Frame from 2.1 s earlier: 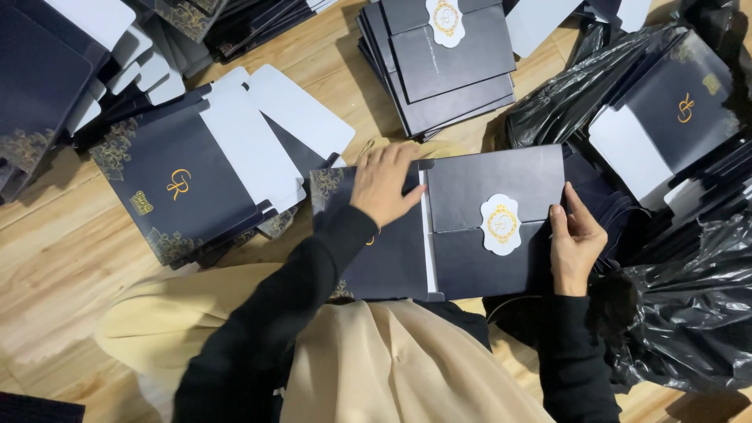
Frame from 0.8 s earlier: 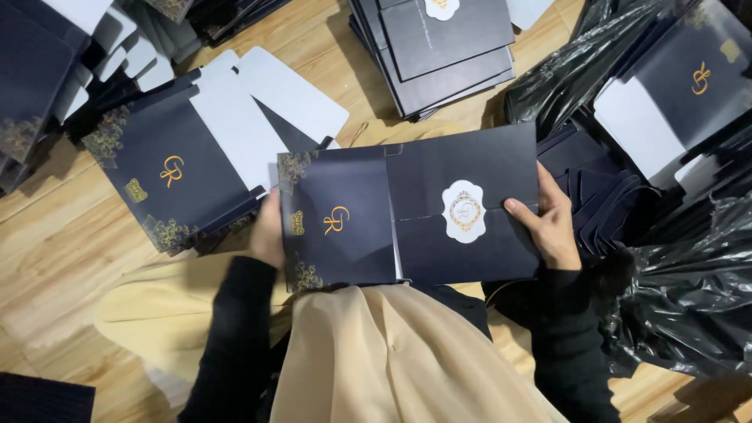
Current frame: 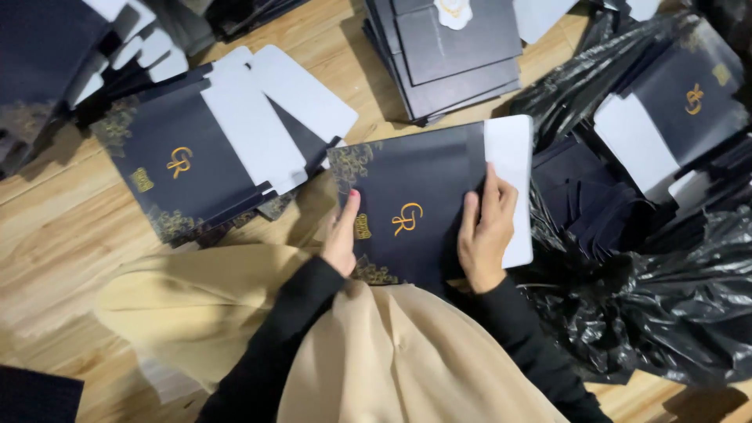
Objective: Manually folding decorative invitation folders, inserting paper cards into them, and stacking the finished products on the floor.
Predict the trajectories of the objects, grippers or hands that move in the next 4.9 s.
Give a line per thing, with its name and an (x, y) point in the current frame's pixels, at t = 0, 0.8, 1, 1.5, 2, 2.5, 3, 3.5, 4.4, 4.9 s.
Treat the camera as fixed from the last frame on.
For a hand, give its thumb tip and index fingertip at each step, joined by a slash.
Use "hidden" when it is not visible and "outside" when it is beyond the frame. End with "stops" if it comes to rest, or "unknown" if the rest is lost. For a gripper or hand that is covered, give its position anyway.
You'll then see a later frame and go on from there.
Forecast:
navy envelope with gold monogram: (423, 206) (80, 99) outside (15, 41) stops
navy envelope with gold monogram: (194, 155) (194, 155) (194, 155) (194, 155) (194, 155) (202, 157) (190, 158) (222, 139) (354, 213) (369, 221)
navy invitation card with white seal: (454, 21) (454, 21) (454, 21) (455, 11) (440, 38) (424, 148) (422, 140) (421, 104) (489, 171) (504, 213)
left hand: (358, 179)/(340, 199) outside outside (349, 120)/(331, 90) (350, 121)/(362, 90) (218, 205)/(252, 163) (203, 215)/(227, 165) (250, 143)/(255, 138) (390, 226)/(407, 228) (387, 248)/(413, 234)
right hand: (475, 195)/(490, 165) (362, 170)/(360, 138) (383, 140)/(390, 113) (482, 21)/(521, 2) (504, 27)/(519, 13) (484, 128)/(478, 127) (489, 124)/(481, 130) (483, 87)/(482, 90) (565, 166)/(584, 136) (570, 209)/(585, 181)

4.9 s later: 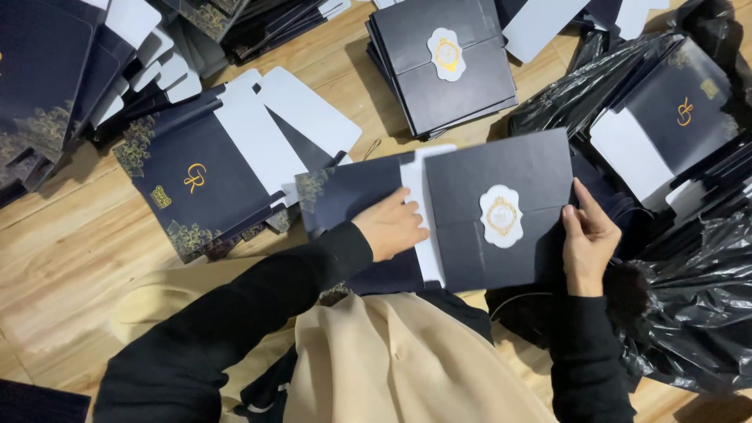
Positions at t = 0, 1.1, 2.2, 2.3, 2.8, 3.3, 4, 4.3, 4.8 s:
navy envelope with gold monogram: (370, 223) (369, 204) (381, 218) (383, 218) (382, 221) (386, 218) (417, 220) (403, 228) (301, 191)
navy invitation card with white seal: (501, 214) (497, 199) (506, 229) (488, 246) (507, 214) (502, 218) hidden hidden hidden
left hand: (388, 251)/(413, 236) (423, 235)/(416, 226) (424, 239)/(427, 240) (433, 255)/(435, 241) (431, 244)/(425, 235) (446, 250)/(435, 241) (451, 252)/(449, 240) (417, 229)/(413, 198) (273, 213)/(269, 205)
right hand: (564, 209)/(576, 181) (560, 193)/(572, 168) (574, 219)/(581, 198) (550, 221)/(549, 204) (574, 211)/(583, 186) (563, 214)/(575, 192) (463, 228)/(466, 211) (465, 226)/(475, 208) (409, 184)/(420, 157)

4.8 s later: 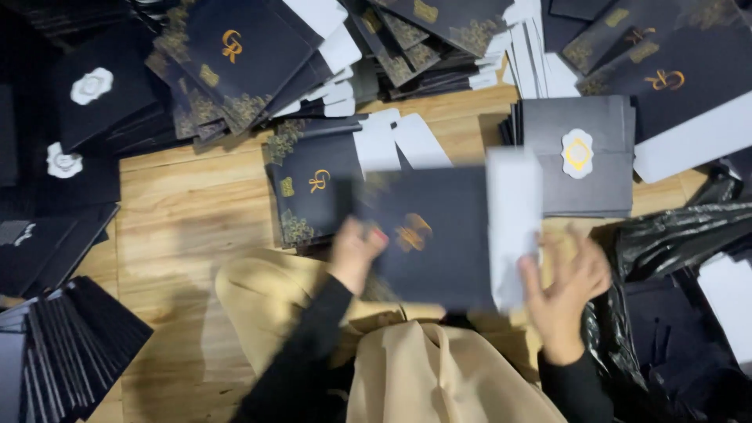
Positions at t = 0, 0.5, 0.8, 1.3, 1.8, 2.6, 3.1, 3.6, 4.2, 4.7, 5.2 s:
navy envelope with gold monogram: (441, 235) (201, 95) stops
navy envelope with gold monogram: (329, 174) (329, 174) (329, 174) (329, 174) (329, 174) (323, 179) (434, 199) (441, 264) (451, 276) (449, 151) (553, 184)
navy invitation card with white seal: (577, 154) (577, 154) (577, 152) (507, 114) (440, 214) (580, 160) (592, 155) (573, 304) (575, 306) (535, 336) (499, 315)
left hand: (379, 236)/(376, 227) (297, 124)/(292, 94) (506, 194)/(492, 182) (455, 127)/(449, 108) (416, 195)/(425, 185) (321, 221)/(360, 183) (458, 239)/(452, 248) (476, 309)/(470, 317) (494, 331)/(489, 334) (476, 185)/(476, 182) (560, 218)/(574, 202)
right hand: (525, 261)/(543, 241) (607, 173)/(628, 165) (585, 166)/(629, 169) (538, 182)/(579, 151) (468, 198)/(479, 192) (593, 186)/(622, 186) (646, 181)/(673, 162) (640, 322)/(665, 300) (636, 326)/(660, 307) (638, 309)/(622, 302) (537, 239)/(536, 226)

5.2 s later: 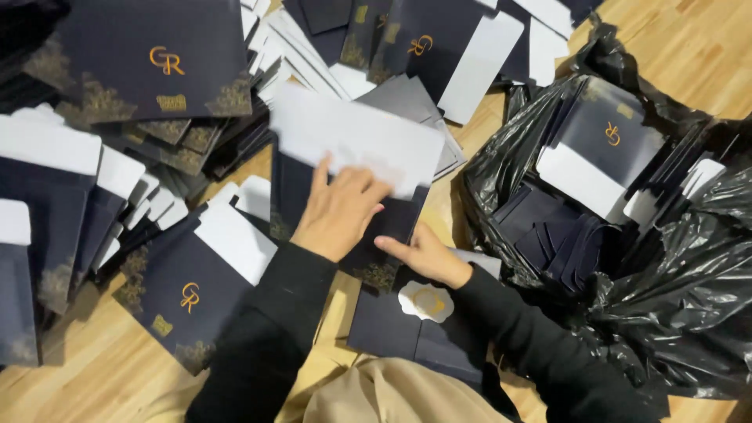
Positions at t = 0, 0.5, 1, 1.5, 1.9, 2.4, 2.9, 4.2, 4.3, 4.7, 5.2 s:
navy envelope with gold monogram: (350, 188) (460, 22) outside outside outside stops
navy invitation cards with white seals: (405, 103) (405, 103) (405, 103) (405, 103) (405, 103) (405, 103) (383, 141) (350, 157) (337, 166) (306, 173) (328, 150)
navy invitation card with white seal: hidden hidden hidden hidden hidden hidden hidden hidden (397, 138) (387, 144) (364, 170)
left hand: (380, 209)/(382, 189) (326, 251)/(315, 219) (344, 267)/(344, 244) (345, 259)/(346, 240) (348, 258)/(352, 244) (359, 201)/(351, 194) (364, 196)/(343, 184) (334, 185)/(315, 194) (317, 196)/(307, 206) (296, 209)/(299, 213) (311, 207)/(310, 205)
right hand: (375, 236)/(374, 223) (475, 51)/(481, 55) outside outside (460, 65)/(473, 53) (422, 159)/(440, 133) (414, 172)/(435, 144) (415, 161)/(414, 147) (422, 155)/(430, 143) (431, 166)/(438, 148) (389, 173)/(380, 152)

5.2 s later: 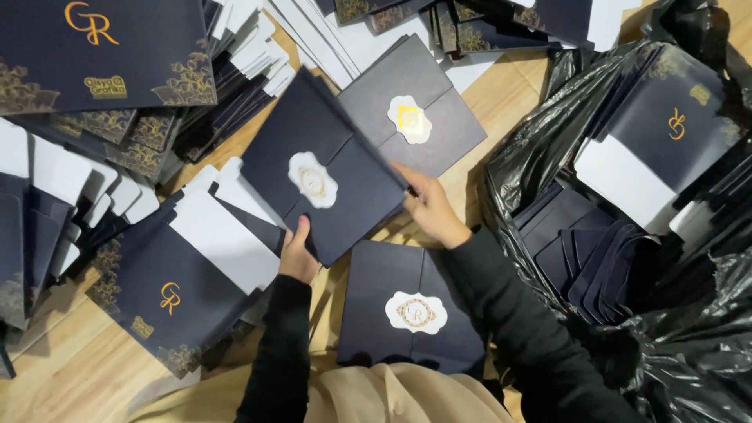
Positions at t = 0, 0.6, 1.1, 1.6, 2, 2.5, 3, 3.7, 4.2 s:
navy invitation cards with white seals: (315, 179) (295, 149) (362, 141) (316, 152) (412, 122) (394, 140) (368, 165) stops
navy invitation card with white seal: (364, 176) (386, 166) hidden hidden hidden hidden hidden hidden hidden
navy invitation card with white seal: (410, 119) (410, 119) (418, 105) (443, 104) (560, 84) (393, 171) (326, 224) (321, 191) outside
left hand: (301, 217)/(301, 208) (306, 201)/(320, 212) (339, 160)/(320, 175) (287, 191)/(288, 188) (371, 153)/(333, 162) (362, 237)/(309, 210) (281, 297)/(246, 274) (259, 293)/(269, 266) (264, 299)/(278, 281)
right hand: (395, 188)/(385, 161) (419, 165)/(411, 136) (471, 133)/(475, 115) (533, 107)/(530, 111) (706, 90)/(696, 87) (542, 108)/(522, 101) (418, 181)/(426, 157) (379, 265)/(378, 254) outside

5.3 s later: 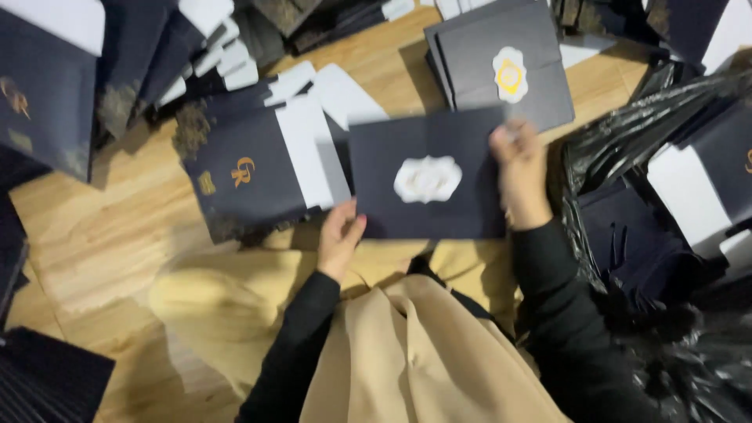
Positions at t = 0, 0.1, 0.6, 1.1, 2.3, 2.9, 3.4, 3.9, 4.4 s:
navy invitation card with white seal: (428, 179) (454, 145) (527, 73) (526, 81) (600, 58) (543, 231) (546, 240) (546, 245) (552, 247)
navy envelope with gold monogram: (259, 165) (259, 165) (266, 165) (312, 156) (363, 167) (399, 239) (406, 243) (412, 243) (413, 241)
left hand: (364, 218)/(357, 202) (362, 204)/(358, 189) (219, 195)/(187, 185) (283, 219)/(288, 219) (382, 177)/(378, 184) (436, 251)/(443, 248) (439, 254)/(446, 251) (447, 258)/(461, 246) (448, 257)/(466, 247)
right hand: (497, 131)/(506, 125) (543, 103)/(552, 98) (524, 102)/(545, 93) (394, 153)/(397, 150) (662, 40)/(673, 44) (612, 219)/(633, 188) (610, 228)/(629, 201) (611, 236)/(631, 212) (611, 237)/(631, 214)

